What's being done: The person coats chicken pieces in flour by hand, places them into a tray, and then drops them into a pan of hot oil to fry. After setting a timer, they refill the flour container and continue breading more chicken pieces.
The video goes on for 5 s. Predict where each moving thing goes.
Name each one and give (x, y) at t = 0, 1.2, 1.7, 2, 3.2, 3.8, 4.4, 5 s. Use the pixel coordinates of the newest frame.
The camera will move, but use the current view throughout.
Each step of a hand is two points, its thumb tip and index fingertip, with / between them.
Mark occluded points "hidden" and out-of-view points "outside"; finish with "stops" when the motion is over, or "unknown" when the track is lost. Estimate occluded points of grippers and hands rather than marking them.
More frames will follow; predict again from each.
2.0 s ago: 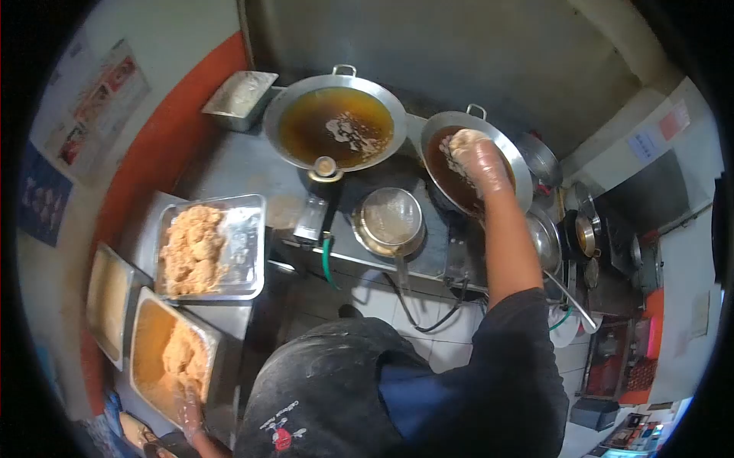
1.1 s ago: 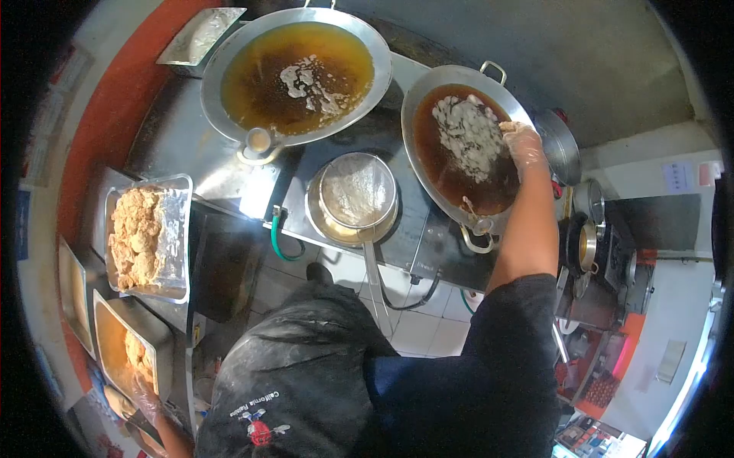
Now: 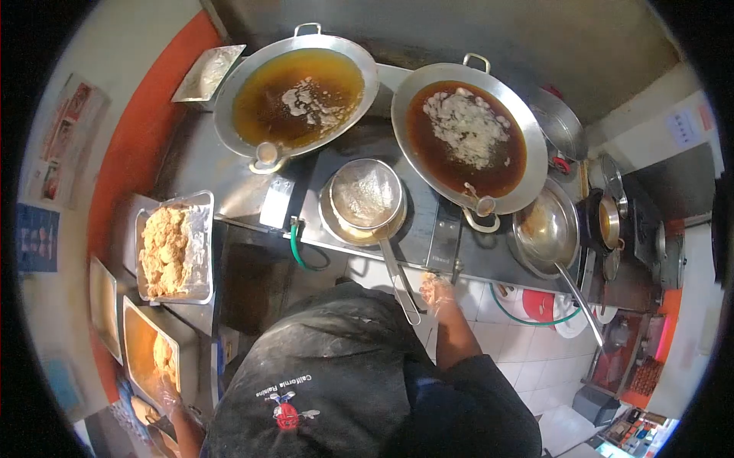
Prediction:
long-handled mesh strainer: (366, 195) (366, 195) (369, 183) (384, 206) (463, 143) (493, 123) (454, 107) (441, 126)
right hand: (430, 272)/(428, 274) (413, 286)/(405, 292) (434, 286)/(438, 280) (465, 310)/(474, 310) (530, 224)/(522, 219) (542, 182)/(543, 187) (520, 187)/(517, 170) (505, 260)/(508, 234)

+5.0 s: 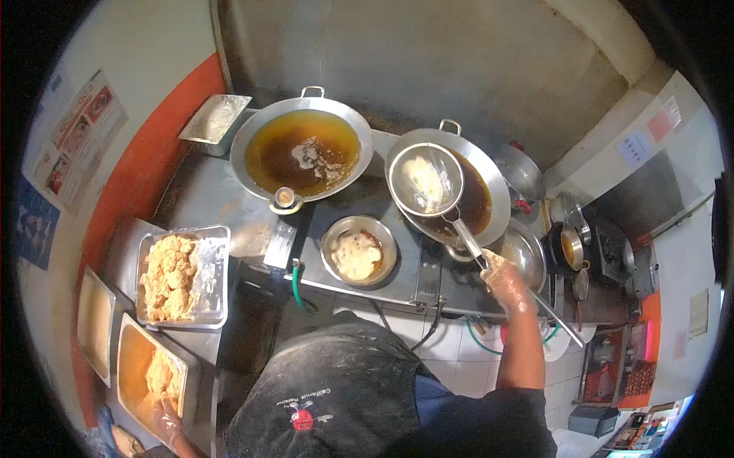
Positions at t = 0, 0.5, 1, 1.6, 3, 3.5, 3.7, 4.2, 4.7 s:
long-handled mesh strainer: (425, 180) (362, 247) stops
right hand: (484, 273)/(483, 254) (420, 331)/(421, 333) (378, 329)/(377, 322) (429, 307)/(431, 304) (479, 117)/(481, 109) (247, 230)/(240, 219) (183, 321)/(176, 313) (158, 389)/(150, 384) (237, 295)/(232, 286)

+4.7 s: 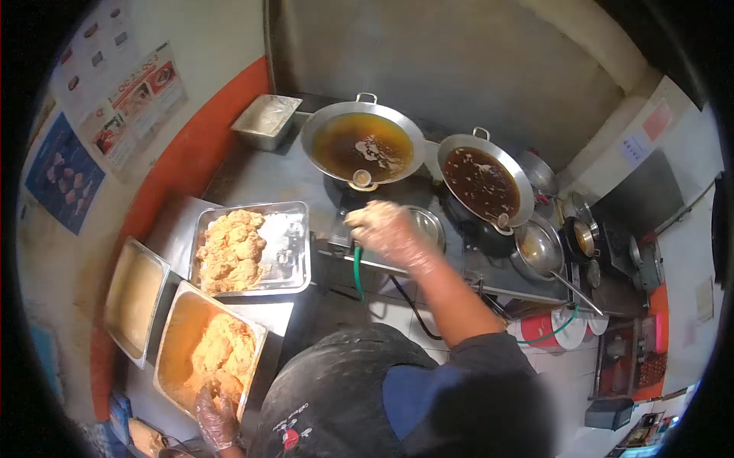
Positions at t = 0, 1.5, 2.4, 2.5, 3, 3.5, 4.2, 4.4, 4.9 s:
flour-coated chicken piece: hidden hidden hidden hidden hidden (203, 361) (190, 353) (183, 358) (209, 359)
left hand: (224, 396)/(215, 386) (357, 385)/(336, 371) (316, 413)/(293, 409) (294, 416)/(268, 413) (215, 384)/(196, 380) (223, 392)/(211, 386) (214, 381)/(195, 367) (214, 383)/(200, 370) (189, 384)/(175, 371)
right hand: (361, 234)/(355, 228) (530, 199)/(529, 196) (534, 183)/(536, 171) (513, 186)/(511, 168) (245, 352)/(222, 342) (212, 353)/(193, 356) (181, 344)/(182, 341) (177, 351)/(181, 348) (204, 350)/(210, 349)

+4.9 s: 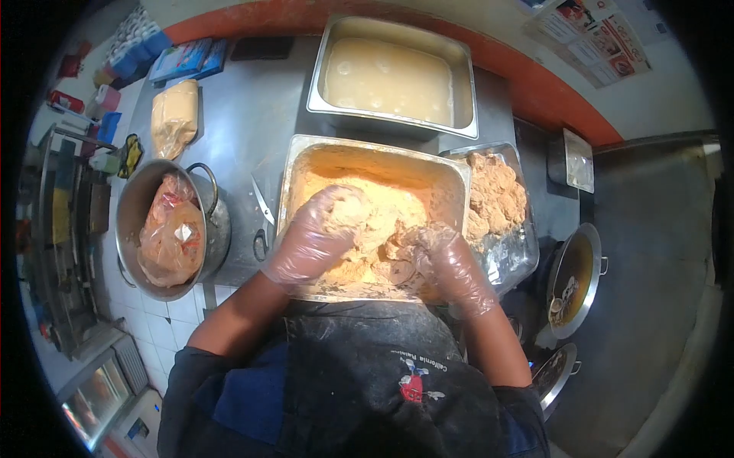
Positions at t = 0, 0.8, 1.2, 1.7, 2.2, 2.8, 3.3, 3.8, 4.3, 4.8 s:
flour-coated chicken piece: (398, 246) (384, 249) (380, 261) (396, 260) (581, 333) (553, 384) hidden hidden hidden hidden
left hand: (353, 234)/(359, 198) (383, 271)/(386, 198) (337, 257)/(338, 202) (337, 262)/(344, 215) (336, 250)/(350, 208) (456, 285)/(481, 249) (389, 251)/(397, 209) (354, 272)/(351, 216) (345, 276)/(335, 220) (351, 261)/(353, 232)
right hand: (416, 245)/(409, 243) (401, 265)/(400, 247) (412, 265)/(411, 246) (423, 263)/(423, 248) (573, 346)/(588, 338) (558, 390)/(558, 388) (589, 398)/(600, 393) (427, 275)/(427, 262) (399, 277)/(399, 264) (404, 250)/(404, 235)

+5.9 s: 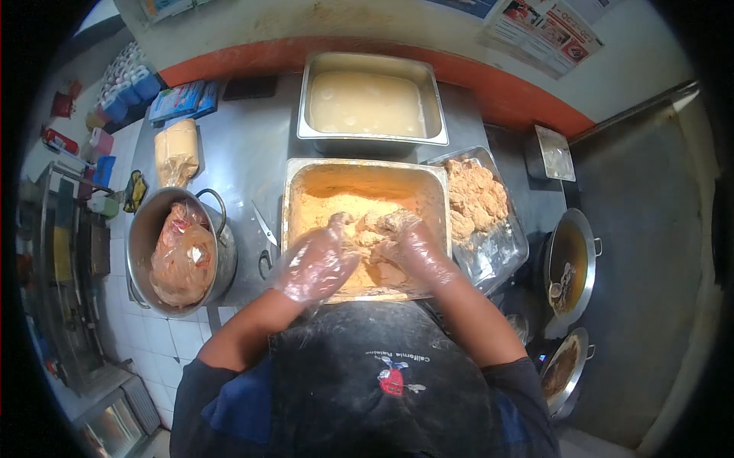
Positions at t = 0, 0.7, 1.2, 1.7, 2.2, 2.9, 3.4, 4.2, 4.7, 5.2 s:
flour-coated chicken piece: (372, 231) (433, 245) (600, 345) (569, 364) hidden hidden hidden hidden hidden hidden
flour-coated chicken piece: hidden hidden hidden hidden hidden (364, 228) (387, 243) (490, 259) (601, 362) (583, 361)
left hand: (352, 257)/(342, 222) (333, 269)/(335, 237) (342, 215)/(329, 213) (361, 251)/(351, 242) (336, 238)/(332, 231) (363, 249)/(354, 210) (372, 265)/(371, 218) (366, 275)/(355, 237) (378, 266)/(371, 234) (348, 261)/(341, 231)
right hand: (378, 246)/(379, 224) (439, 248)/(441, 245) (599, 347)/(599, 343) (578, 366)/(578, 363) (576, 310)/(583, 297) (392, 248)/(392, 231) (405, 268)/(392, 223) (480, 282)/(479, 274) (598, 365)/(603, 359) (580, 360)/(582, 359)

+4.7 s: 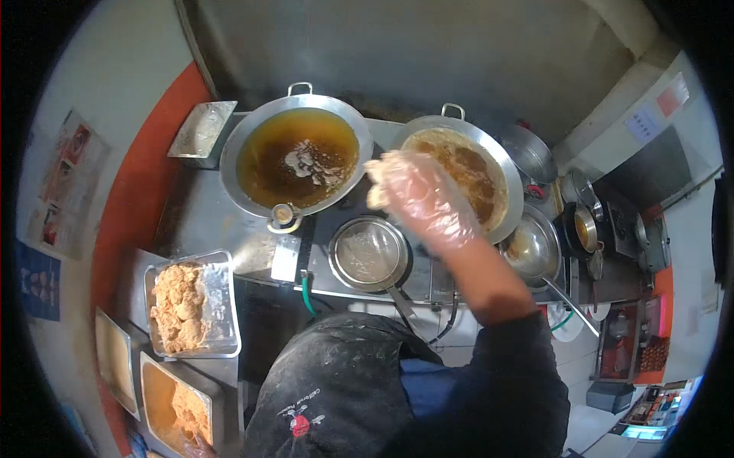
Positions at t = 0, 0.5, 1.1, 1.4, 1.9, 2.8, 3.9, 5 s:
flour-coated chicken piece: (382, 183) (425, 164) hidden hidden hidden hidden hidden hidden
flour-coated chicken piece: hidden hidden hidden hidden (183, 309) (203, 316) (402, 183) hidden
left hand: (194, 426)/(176, 420) (196, 435)/(181, 428) (196, 434)/(180, 428) (173, 413)/(154, 400) (171, 332)/(165, 326) (199, 338)/(190, 314) (218, 370)/(207, 354) (184, 354)/(164, 334)
right hand: (384, 191)/(377, 175) (419, 172)/(422, 165) (175, 320)/(169, 304) (173, 304)/(172, 294) (196, 311)/(179, 290) (209, 319)/(199, 304) (398, 197)/(392, 182) (252, 260)/(226, 247)

